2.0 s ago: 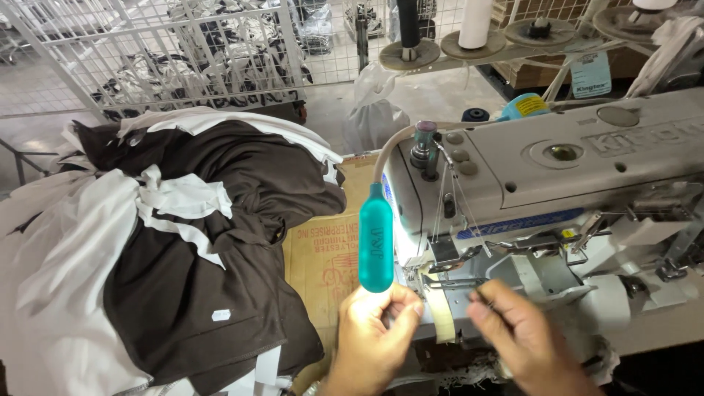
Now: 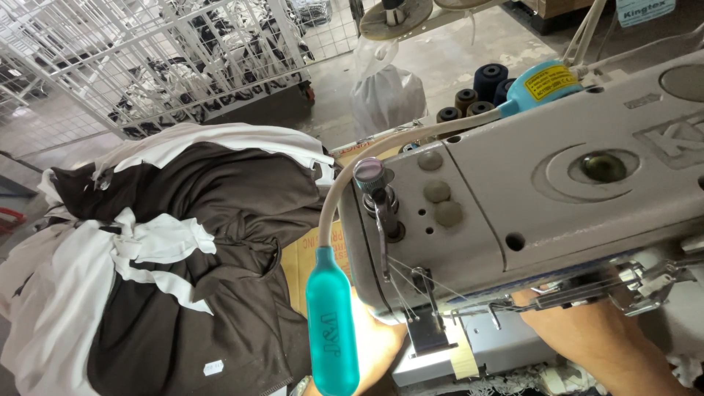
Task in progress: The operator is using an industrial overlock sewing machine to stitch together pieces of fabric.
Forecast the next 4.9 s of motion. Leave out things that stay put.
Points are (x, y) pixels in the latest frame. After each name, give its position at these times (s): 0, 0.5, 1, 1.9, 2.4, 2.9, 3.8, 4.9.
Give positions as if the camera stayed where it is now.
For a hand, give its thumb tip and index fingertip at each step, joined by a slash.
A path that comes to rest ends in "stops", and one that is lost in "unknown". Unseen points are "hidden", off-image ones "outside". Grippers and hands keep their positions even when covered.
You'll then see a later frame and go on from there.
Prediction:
right hand: (540, 288)/(548, 300) (519, 280)/(537, 289) (516, 273)/(535, 282) (518, 277)/(536, 284) (516, 277)/(532, 283) (526, 282)/(539, 288) (520, 279)/(531, 276) (454, 379)/(456, 382)

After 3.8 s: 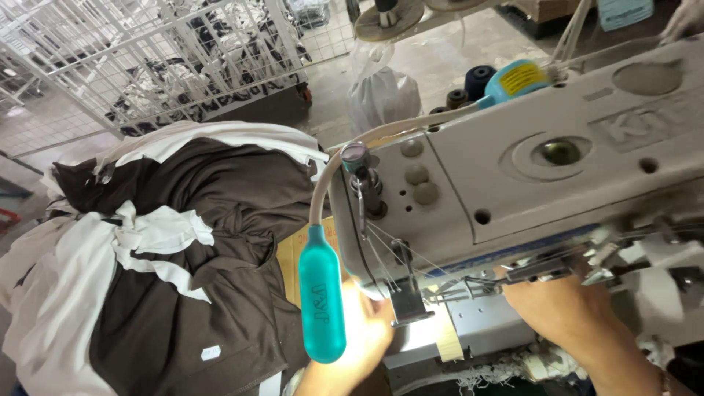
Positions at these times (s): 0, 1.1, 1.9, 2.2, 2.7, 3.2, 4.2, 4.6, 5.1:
red-handled thread snips: hidden (471, 356) (470, 387) (462, 383) (447, 357) hidden hidden hidden hidden
white sewing thread: hidden (427, 349) (421, 349) (423, 347) (425, 346) (385, 327) (396, 310) hidden hidden
left hand: (398, 302)/(374, 330) (425, 363)/(422, 361) (415, 357)/(412, 360) (420, 356)/(418, 359) (422, 354)/(418, 356) (383, 340)/(381, 341) (386, 303)/(383, 305) (386, 299)/(378, 299) (388, 301)/(376, 303)
right hand: (504, 266)/(515, 262) (441, 353)/(443, 356) (474, 347)/(443, 353) (455, 354)/(434, 365) (450, 344)/(445, 364) (488, 285)/(504, 283) (423, 313)/(426, 299) (428, 315)/(439, 307) (428, 319)/(439, 302)

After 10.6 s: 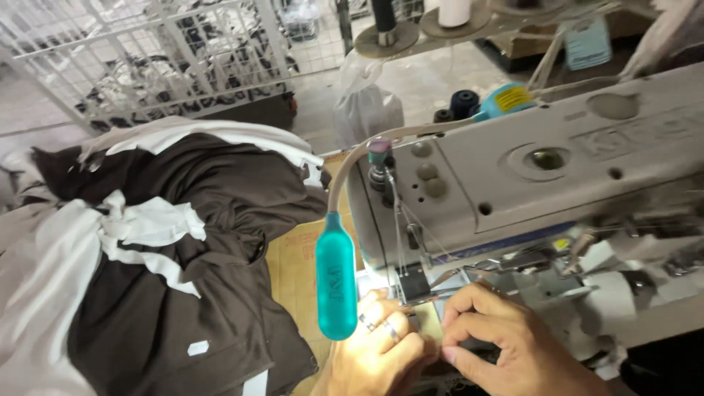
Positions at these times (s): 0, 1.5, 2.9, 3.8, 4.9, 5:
white sewing thread: (436, 343) (429, 338) (400, 294) stops
left hand: (424, 352)/(418, 347) (424, 343)/(421, 347) (387, 287)/(376, 298) (391, 290)/(379, 289) (385, 289)/(374, 291) (385, 290)/(375, 291)
right hand: (449, 361)/(458, 352) (455, 348)/(443, 373) (480, 261)/(494, 258) (486, 274)/(501, 274) (483, 271)/(504, 283) (483, 275)/(505, 284)

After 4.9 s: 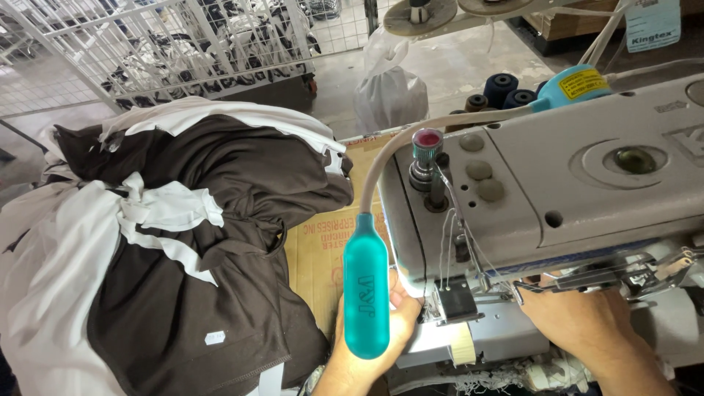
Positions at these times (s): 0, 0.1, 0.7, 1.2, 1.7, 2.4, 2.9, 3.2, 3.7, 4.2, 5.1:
right hand: (516, 281)/(539, 294) (516, 284)/(539, 295) (512, 278)/(534, 267) (513, 286)/(536, 269) (511, 287)/(532, 277) (512, 286)/(536, 283) (519, 288)/(534, 278) (512, 284)/(532, 279) (511, 279)/(536, 271) (514, 282)/(542, 291) (511, 281)/(538, 285)

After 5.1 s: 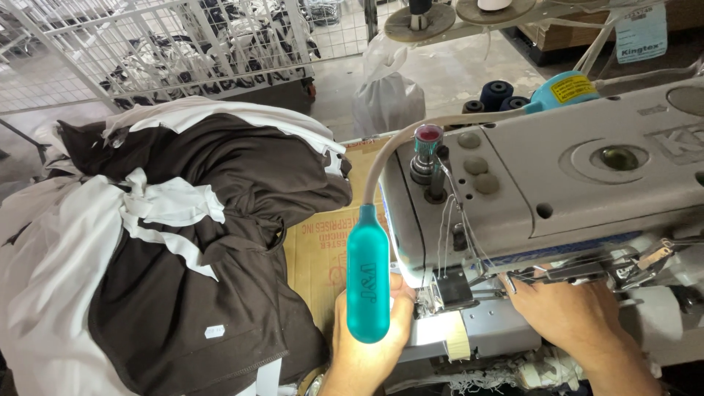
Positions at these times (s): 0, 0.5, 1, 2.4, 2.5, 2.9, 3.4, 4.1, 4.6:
hinged metal machine cover: hidden hidden hidden (401, 303) (401, 303) (401, 303) (397, 301) (366, 299) (366, 299)
left hand: (409, 296)/(404, 291) (409, 293)/(408, 291) (409, 291)/(409, 293) (389, 277)/(389, 250) (384, 274)/(382, 249) (376, 291)/(374, 286) (397, 254)/(399, 260) (320, 317)/(323, 277) (356, 385)/(356, 361)
right hand: (507, 280)/(533, 284) (508, 278)/(536, 282) (507, 277)/(534, 283) (509, 276)/(530, 263) (510, 275)/(528, 259) (509, 276)/(527, 257) (501, 267)/(536, 286) (498, 271)/(522, 262) (521, 265)/(545, 263)

